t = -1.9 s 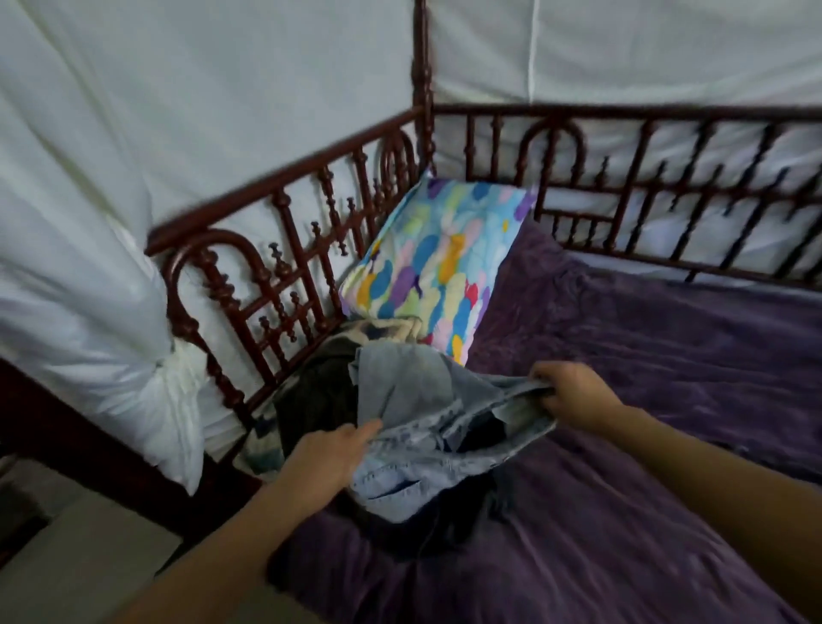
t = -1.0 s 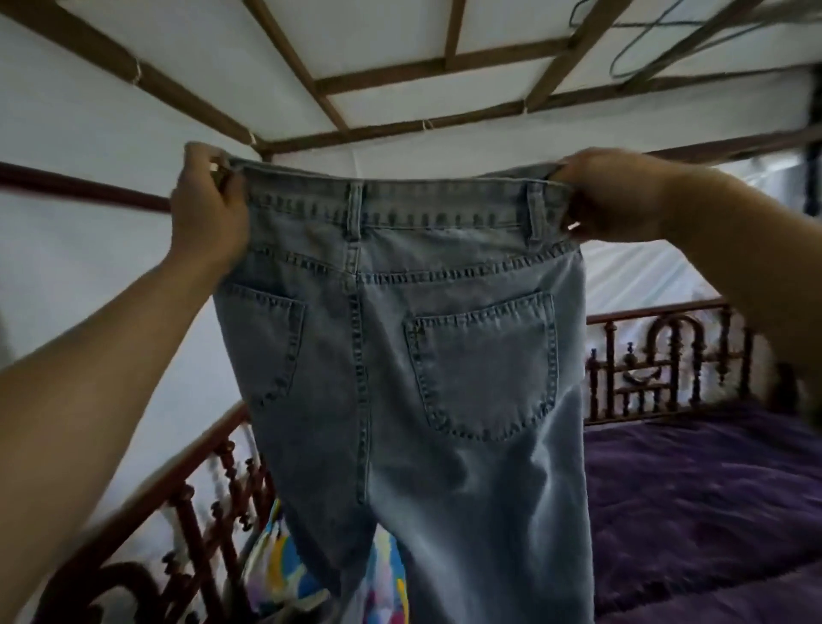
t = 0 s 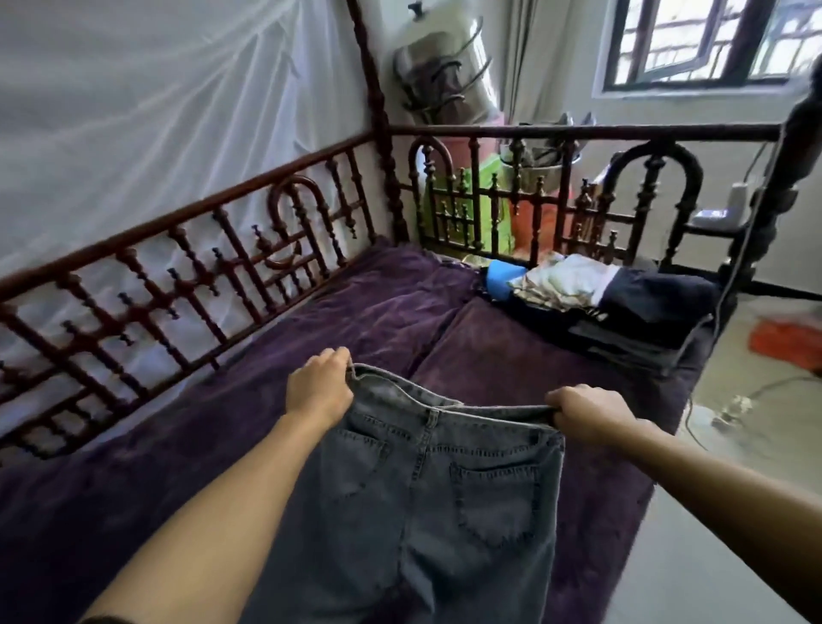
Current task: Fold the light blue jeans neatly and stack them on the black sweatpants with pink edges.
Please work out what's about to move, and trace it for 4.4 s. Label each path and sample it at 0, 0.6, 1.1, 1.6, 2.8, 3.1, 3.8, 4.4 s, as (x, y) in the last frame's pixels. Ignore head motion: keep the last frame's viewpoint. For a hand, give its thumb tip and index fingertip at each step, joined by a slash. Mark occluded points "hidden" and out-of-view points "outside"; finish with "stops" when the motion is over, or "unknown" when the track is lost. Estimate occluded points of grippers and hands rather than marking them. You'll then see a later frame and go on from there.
light blue jeans: (417, 521) (501, 452) (442, 495) (438, 570) (429, 542) (442, 508) (435, 471) (424, 490)
left hand: (335, 377)/(347, 367) (464, 321)/(461, 311) (294, 598)/(285, 597) outside (536, 587)/(506, 557) (489, 556)/(493, 561) (382, 473)/(374, 467) outside
right hand: (557, 414)/(551, 420) (596, 367)/(597, 375) (440, 463)/(437, 464) (378, 555)/(361, 532) (582, 444)/(566, 441) (554, 409)/(559, 405) (507, 367)/(503, 364) (494, 434)/(481, 430)

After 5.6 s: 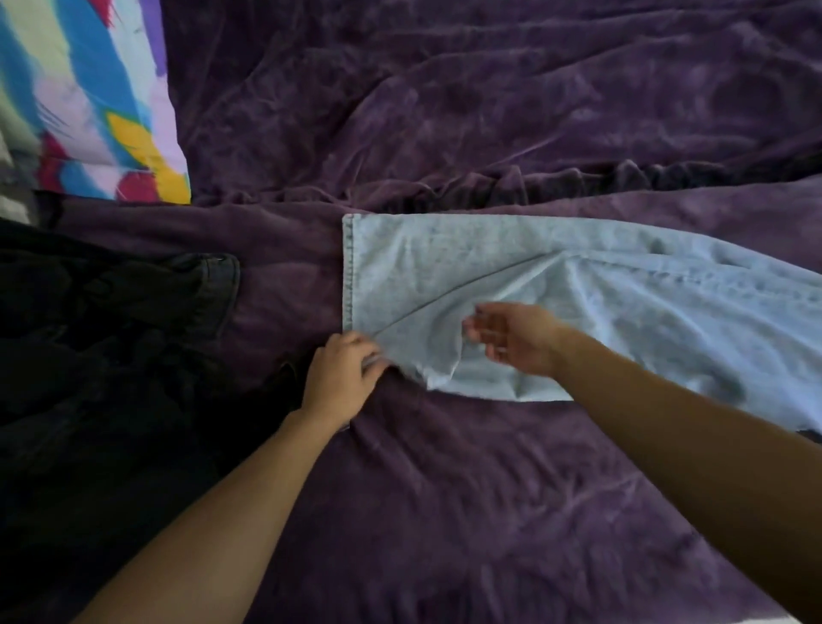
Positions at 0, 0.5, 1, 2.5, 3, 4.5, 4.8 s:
light blue jeans: (642, 309) (612, 297) (728, 331) (737, 339) (646, 324) (593, 298) (580, 295)
left hand: (384, 360)/(379, 354) (385, 307)/(350, 309) (433, 260)/(423, 241) (670, 399)/(662, 381) (664, 393)/(654, 361) (531, 425)/(555, 353) (507, 380)/(540, 331)
right hand: (475, 311)/(471, 317) (431, 317)/(435, 251) (577, 325)/(610, 275) outside (785, 348)/(811, 317) (587, 402)/(599, 324) (587, 387)/(587, 336)

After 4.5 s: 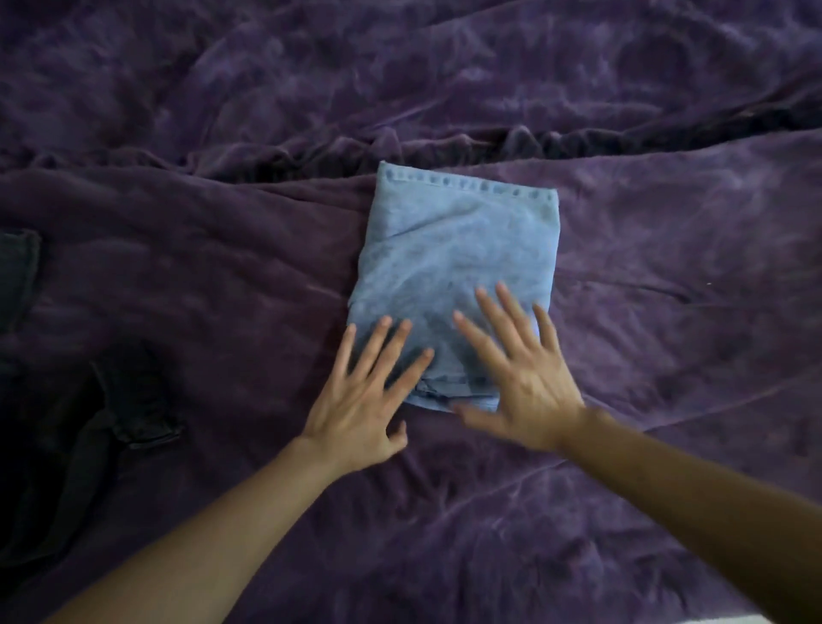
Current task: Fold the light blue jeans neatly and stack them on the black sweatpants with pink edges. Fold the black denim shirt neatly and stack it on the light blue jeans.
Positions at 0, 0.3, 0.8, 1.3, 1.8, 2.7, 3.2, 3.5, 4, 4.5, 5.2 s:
light blue jeans: (456, 277) (457, 276) (680, 457) outside outside outside outside outside hidden hidden hidden
left hand: (402, 425)/(423, 342) (382, 374)/(415, 318) (592, 560)/(651, 493) outside unknown
right hand: (450, 398)/(462, 307) (469, 379)/(466, 322) (767, 524)/(748, 443) outside unknown

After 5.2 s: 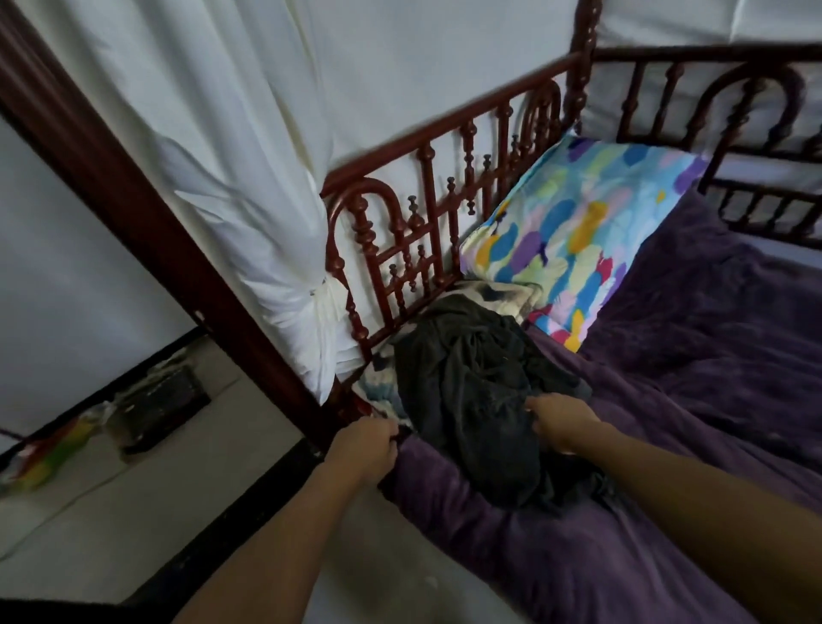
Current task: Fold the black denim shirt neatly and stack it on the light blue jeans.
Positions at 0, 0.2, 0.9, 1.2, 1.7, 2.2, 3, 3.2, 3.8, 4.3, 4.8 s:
black denim shirt: (482, 392) (482, 392) (482, 392) (470, 385) (458, 395) (453, 379) (551, 309) (573, 351) (505, 356) (489, 336) (532, 251)
left hand: (395, 435)/(397, 433) (410, 395)/(410, 398) (454, 336)/(458, 313) (428, 347)/(433, 347) (372, 380)/(376, 378) (382, 392)/(377, 382) (565, 273)/(532, 217) (528, 311)/(543, 303) (470, 225)/(456, 247) (460, 166)/(480, 182) (440, 89)/(447, 123)
right hand: (535, 421)/(529, 413) (523, 405)/(521, 400) (468, 393)/(472, 375) (505, 395)/(506, 378) (441, 318)/(436, 280) (415, 267)/(415, 269) (665, 116)/(654, 132) (641, 183)/(638, 183) (600, 315)/(576, 310) (499, 356)/(520, 317) (754, 54)/(738, 89)

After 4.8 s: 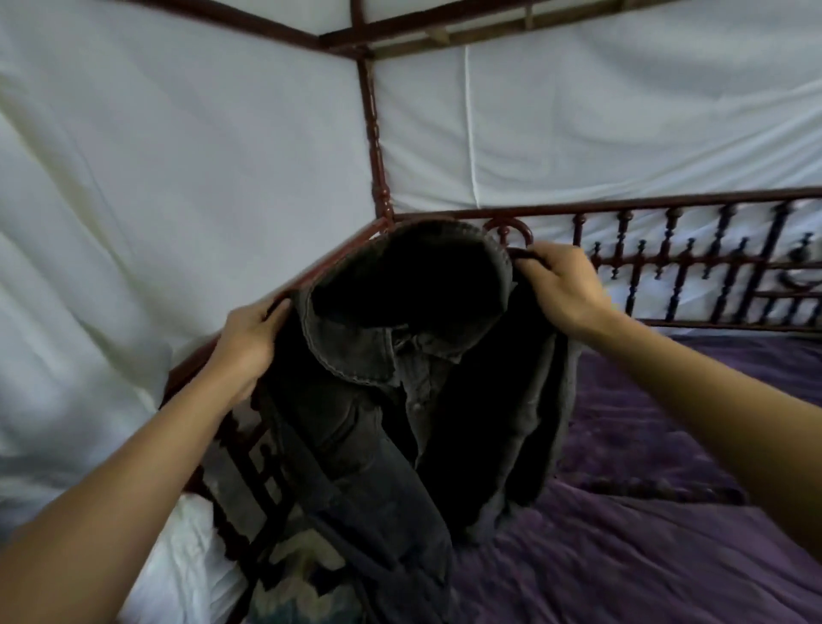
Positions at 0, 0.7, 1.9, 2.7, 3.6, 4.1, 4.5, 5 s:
black denim shirt: (417, 418) (550, 517) outside outside outside outside outside outside
left hand: (292, 297)/(306, 323) (485, 274)/(476, 262) outside (672, 528)/(637, 509) outside/(637, 617) outside outside outside
right hand: (517, 260)/(517, 280) outside outside outside outside outside outside outside

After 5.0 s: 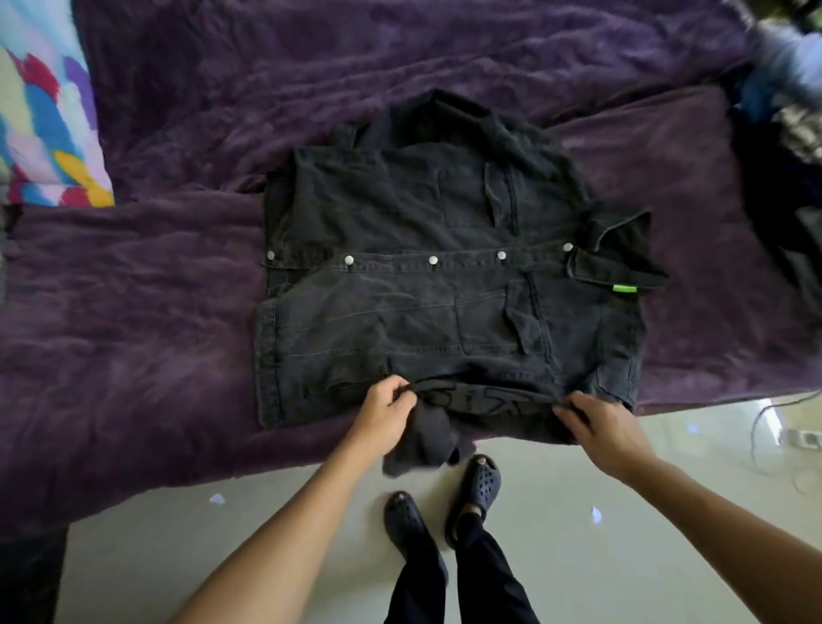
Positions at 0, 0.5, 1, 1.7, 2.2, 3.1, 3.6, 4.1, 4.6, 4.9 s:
black denim shirt: (450, 270) (442, 260) (438, 262) (438, 262) (440, 255) (435, 227) (435, 265) (462, 235) (410, 266) (400, 266)
left hand: (413, 393)/(415, 403) (265, 332)/(246, 303) (353, 403)/(347, 351) (398, 250)/(383, 228) (368, 176)/(362, 183) (275, 151)/(282, 131) (394, 240)/(388, 214) (442, 232)/(442, 225) (449, 262)/(446, 248) (437, 303)/(437, 279)
right hand: (557, 410)/(576, 424) (514, 287)/(521, 260) (534, 387)/(528, 343) (502, 174)/(513, 168) (481, 117)/(491, 124) (506, 144)/(497, 136) (539, 249)/(545, 232) (589, 209)/(595, 190) (475, 230)/(474, 197) (470, 245)/(470, 218)

